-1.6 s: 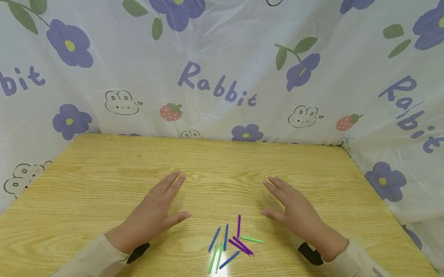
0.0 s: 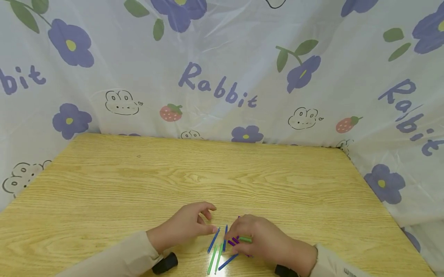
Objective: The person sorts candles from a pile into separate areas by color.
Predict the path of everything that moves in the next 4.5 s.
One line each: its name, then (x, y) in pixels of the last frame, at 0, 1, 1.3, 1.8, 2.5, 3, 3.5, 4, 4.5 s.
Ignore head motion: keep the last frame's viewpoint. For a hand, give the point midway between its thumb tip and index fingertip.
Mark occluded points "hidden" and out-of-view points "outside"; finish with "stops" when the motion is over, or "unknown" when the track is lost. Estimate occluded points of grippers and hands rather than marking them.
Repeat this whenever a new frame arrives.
blue candle: (228, 262) (228, 262) (228, 262) (228, 261) (228, 263) (227, 261) (231, 244) (232, 218) (232, 199)
left hand: (211, 217) (214, 231) (213, 233) (212, 234) stops
right hand: (223, 243) (220, 259) (219, 262) (221, 261) (219, 261) (221, 257) (224, 241) (225, 216) (226, 198)

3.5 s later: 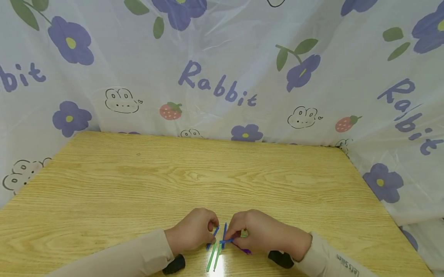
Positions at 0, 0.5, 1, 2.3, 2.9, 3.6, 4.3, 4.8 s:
blue candle: (230, 242) (231, 216) (231, 198) (233, 174) stops
right hand: (223, 238) (224, 214) (226, 197) (226, 172) stops

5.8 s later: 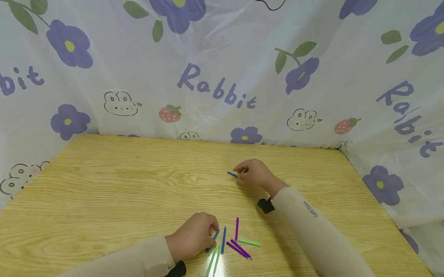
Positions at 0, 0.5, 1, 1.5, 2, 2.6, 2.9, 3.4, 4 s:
right hand: (230, 173) (229, 178) (224, 188) (220, 199) (221, 211) (219, 223) (218, 226) (218, 233) (217, 235)

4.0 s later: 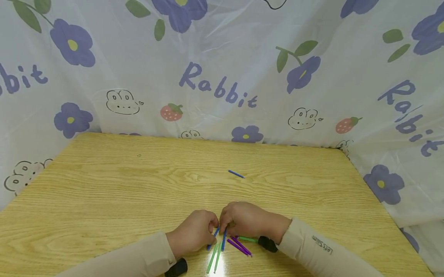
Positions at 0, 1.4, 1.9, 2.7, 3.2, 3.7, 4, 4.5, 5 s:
blue candle: (214, 237) (213, 234) (212, 229) (209, 208) (211, 199) (215, 192) (218, 185) (221, 179) (220, 174)
left hand: (211, 235) (209, 234) (207, 230) (202, 206) (207, 196) (210, 187) (213, 180) (216, 173) (215, 169)

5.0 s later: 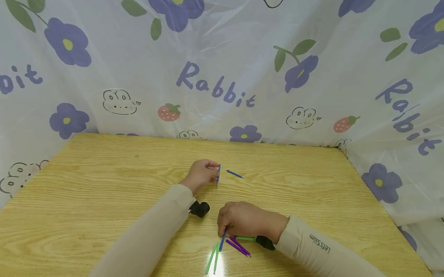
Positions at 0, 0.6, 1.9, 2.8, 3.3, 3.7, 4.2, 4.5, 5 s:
left hand: (213, 169) (217, 167) (218, 171) (219, 171) (221, 171) (219, 169) (213, 167) (209, 168) (205, 179)

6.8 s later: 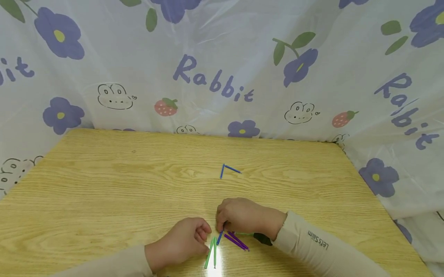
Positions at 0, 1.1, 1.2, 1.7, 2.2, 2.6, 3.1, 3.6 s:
blue candle: (221, 233) (221, 232) (221, 232) (221, 233) (221, 232) (221, 230) (223, 223) (227, 208)
right hand: (216, 229) (216, 228) (216, 228) (217, 227) (217, 227) (219, 225) (221, 220) (224, 207)

